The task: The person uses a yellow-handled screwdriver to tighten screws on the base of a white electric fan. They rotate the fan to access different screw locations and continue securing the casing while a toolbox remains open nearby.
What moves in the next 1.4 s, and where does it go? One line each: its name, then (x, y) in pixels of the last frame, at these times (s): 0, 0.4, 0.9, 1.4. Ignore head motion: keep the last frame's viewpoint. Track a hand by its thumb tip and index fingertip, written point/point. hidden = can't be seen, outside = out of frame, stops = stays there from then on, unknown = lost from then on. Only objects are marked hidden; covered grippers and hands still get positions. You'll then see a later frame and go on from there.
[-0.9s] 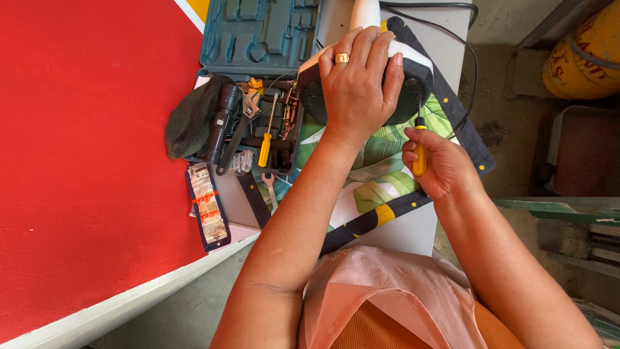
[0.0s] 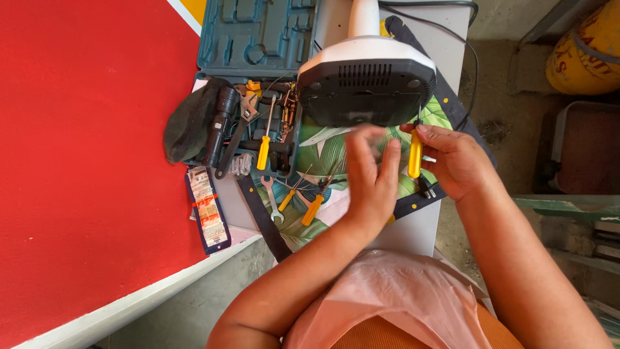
left hand: (396, 142)/(383, 131) (409, 147)/(435, 153) (425, 153)/(430, 167) (419, 140)/(439, 140)
right hand: (424, 125)/(406, 129) (422, 108)/(470, 46) (401, 98)/(410, 52) (401, 104)/(411, 50)

